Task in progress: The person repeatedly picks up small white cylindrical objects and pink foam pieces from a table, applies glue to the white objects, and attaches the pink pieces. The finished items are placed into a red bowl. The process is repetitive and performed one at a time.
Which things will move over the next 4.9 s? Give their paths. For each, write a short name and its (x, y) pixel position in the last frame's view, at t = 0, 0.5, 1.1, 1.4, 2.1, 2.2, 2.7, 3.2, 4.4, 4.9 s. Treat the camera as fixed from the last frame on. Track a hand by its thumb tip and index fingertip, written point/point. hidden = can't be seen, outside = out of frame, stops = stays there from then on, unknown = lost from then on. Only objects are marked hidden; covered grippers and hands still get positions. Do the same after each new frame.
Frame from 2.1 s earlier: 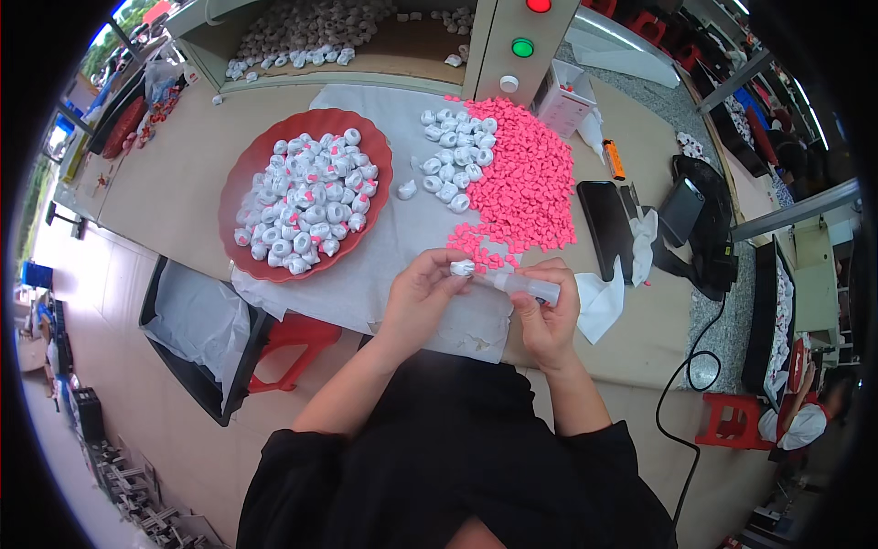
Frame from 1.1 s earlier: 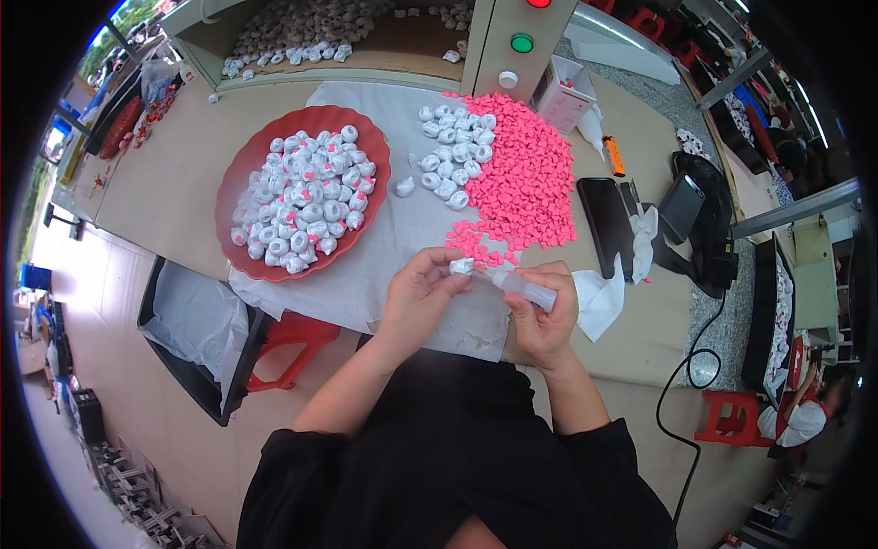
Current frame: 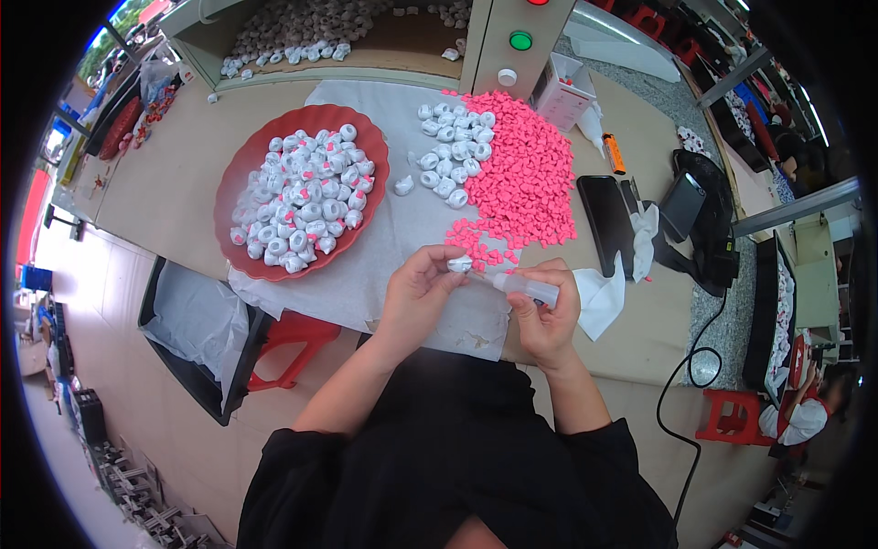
small glue bottle: (528, 287) (571, 264) (557, 257) (543, 274) (526, 269) (521, 269) (516, 273) (512, 274) (509, 280) (508, 284)
small pink foam piece: hidden hidden hidden hidden (482, 273) (477, 274) (473, 273) (469, 271) (462, 280) (465, 270)
right hand: (506, 295)/(528, 275) (556, 273)/(568, 248) (540, 275)/(539, 255) (532, 279)/(523, 269) (490, 275)/(494, 269) (487, 275)/(489, 269) (480, 274)/(478, 263) (476, 276)/(475, 266) stops

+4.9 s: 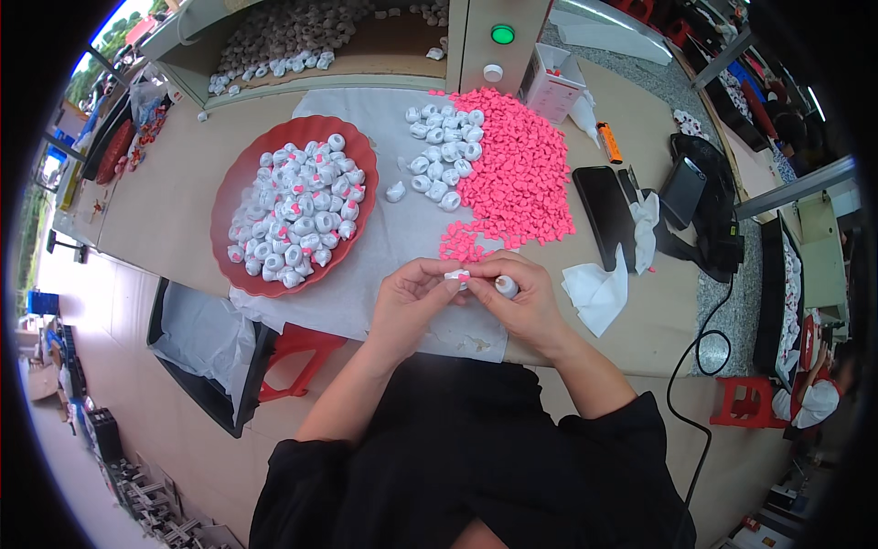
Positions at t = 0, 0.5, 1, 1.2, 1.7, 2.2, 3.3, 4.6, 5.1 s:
small glue bottle: (506, 285) (502, 292) (507, 295) (507, 296) (515, 277) (511, 289) (500, 302) (518, 279) (529, 269)
small white cylindrical piece: (457, 276) (456, 278) (457, 279) (458, 280) (463, 282) (461, 278) (460, 278) (471, 279) (418, 256)
small pink foam piece: (462, 274) (461, 278) (458, 283) (458, 283) (471, 272) (466, 281) (466, 281) (476, 270) (427, 255)
left hand: (454, 284)/(458, 266) (454, 284)/(458, 269) (453, 284)/(466, 263) (453, 285)/(467, 267) (454, 281)/(466, 275) (458, 290)/(468, 264) (462, 288)/(472, 263) (461, 276)/(475, 272) (418, 265)/(416, 244)
right hand: (474, 286)/(471, 275) (472, 290)/(469, 281) (477, 295)/(468, 278) (478, 295)/(471, 278) (484, 280)/(476, 276) (480, 290)/(476, 274) (475, 295)/(477, 279) (485, 277)/(481, 272) (499, 268)/(497, 247)

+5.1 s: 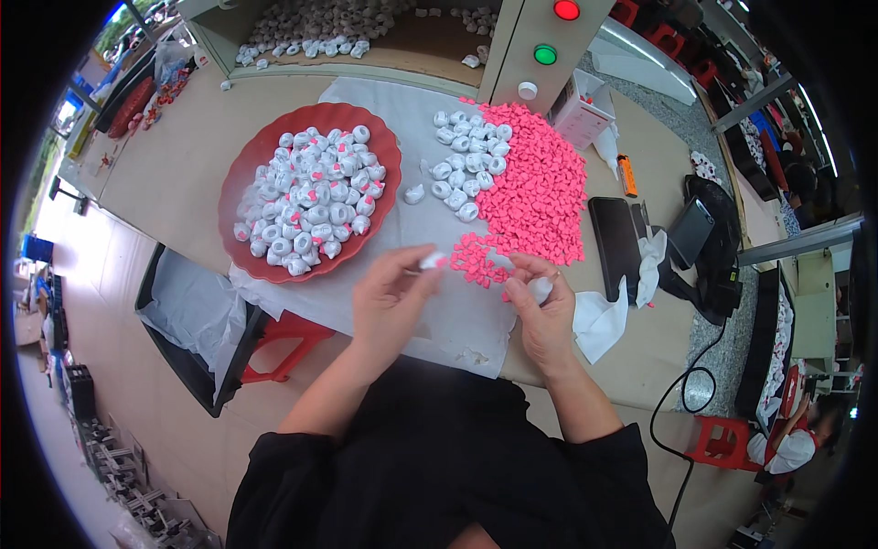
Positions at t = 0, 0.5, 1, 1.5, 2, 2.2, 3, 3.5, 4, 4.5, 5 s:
small glue bottle: (538, 290) (547, 276) (567, 262) (548, 290) (538, 298) (537, 297) (534, 301) (535, 300) (536, 300) (536, 299) (578, 271)
small white cylindrical piece: (468, 211) (467, 234) (465, 260) (463, 275) stops
left hand: (432, 270)/(432, 249) (478, 220)/(470, 204) (452, 259)/(459, 245) (468, 289)/(464, 262) stops
right hand: (509, 285)/(510, 264) (549, 273)/(547, 251) (581, 262)/(576, 247) (540, 293)/(545, 275) (521, 305)/(537, 284) (520, 305)/(535, 284) (514, 307)/(535, 286) (513, 307)/(536, 285) (517, 304)/(536, 285) (516, 305)/(535, 285) (573, 277)/(581, 259)

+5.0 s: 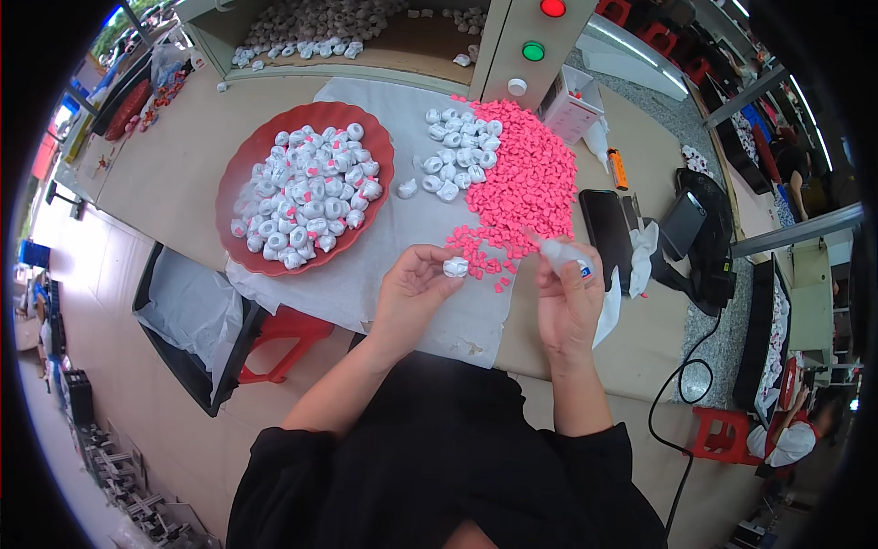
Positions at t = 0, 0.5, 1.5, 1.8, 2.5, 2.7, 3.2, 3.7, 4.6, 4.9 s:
small glue bottle: (567, 259) (563, 268) (524, 285) (523, 283) (510, 296) (505, 302) (505, 303) (525, 283) (547, 258) (547, 267)
small white cylindrical piece: (456, 266) (463, 267) (473, 282) (474, 286) (462, 277) (462, 279) (464, 281) (462, 271) hidden hidden
small white cylindrical piece: (406, 188) (406, 188) (406, 188) (406, 188) (406, 188) (406, 188) (406, 188) (406, 188) (440, 212) (459, 266)
small pink foam piece: hidden hidden (479, 286) (480, 288) (469, 280) (469, 282) (469, 282) (469, 263) hidden hidden
left hand: (458, 281)/(451, 257) (468, 283)/(460, 259) (468, 292)/(478, 267) (468, 295)/(479, 273) (461, 285)/(471, 265) (462, 287)/(472, 269) (461, 287)/(472, 270) (451, 267)/(462, 257) (439, 230)/(434, 201) (453, 267)/(464, 248)
right hand: (562, 265)/(570, 248) (547, 272)/(550, 257) (484, 291)/(495, 272) (484, 293)/(491, 275) (479, 290)/(479, 280) (478, 295)/(480, 285) (480, 300)/(481, 284) (506, 266)/(501, 247) (550, 263)/(549, 246) (545, 268)/(550, 250)

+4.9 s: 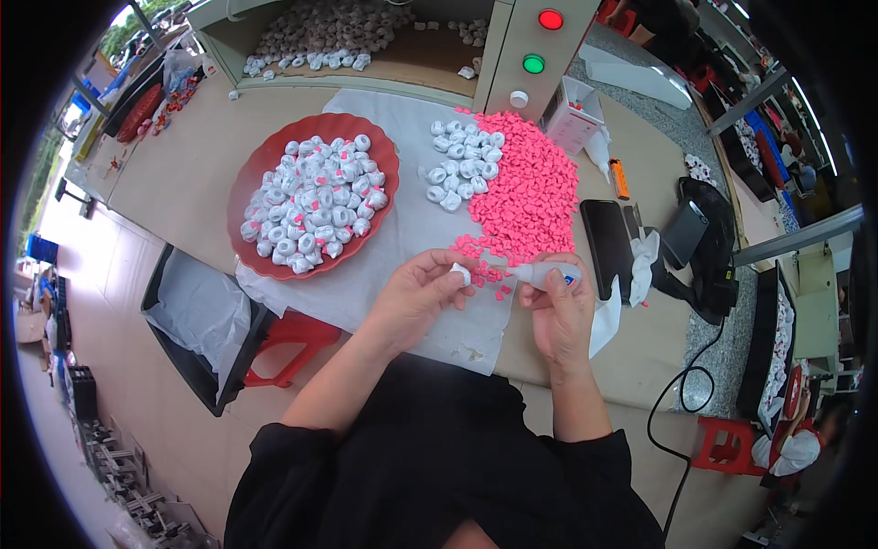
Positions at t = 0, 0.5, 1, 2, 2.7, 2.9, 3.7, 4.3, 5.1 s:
small glue bottle: (546, 276) (534, 291) (529, 294) (526, 296) (529, 295) (530, 294) (530, 296) (556, 268) (532, 291)
right hand: (544, 276)/(550, 259) (519, 298)/(535, 279) (513, 301)/(530, 282) (507, 303)/(528, 282) (509, 299)/(530, 281) (512, 299)/(531, 281) (515, 299)/(531, 283) (542, 275)/(557, 252) (522, 297)/(513, 280)

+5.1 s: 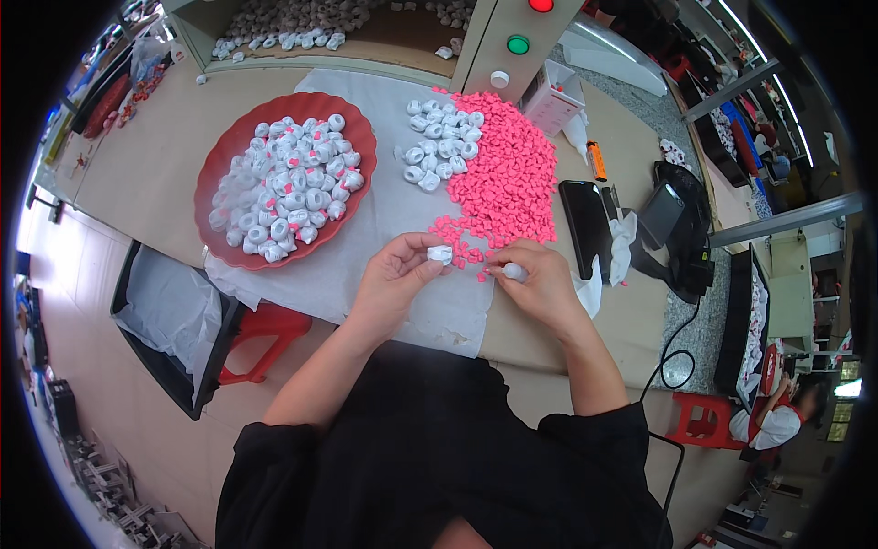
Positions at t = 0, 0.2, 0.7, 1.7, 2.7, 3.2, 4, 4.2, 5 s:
small glue bottle: (514, 272) (511, 274) (520, 268) (498, 268) (481, 295) (500, 266) (489, 285) stops
small pink foam piece: hidden hidden (478, 278) (454, 269) (450, 271) (454, 254) (452, 264) stops
left hand: (440, 262)/(443, 242) (440, 263)/(443, 242) (444, 267)/(448, 247) (446, 277)/(453, 259) (444, 273)/(451, 258) (443, 262)/(451, 250) (447, 271)/(458, 247) stops
right hand: (504, 278)/(494, 260) (506, 278)/(492, 264) (483, 269)/(483, 264) (459, 269)/(458, 262) (458, 286)/(461, 271) (466, 261)/(462, 257) (458, 276)/(459, 263) stops

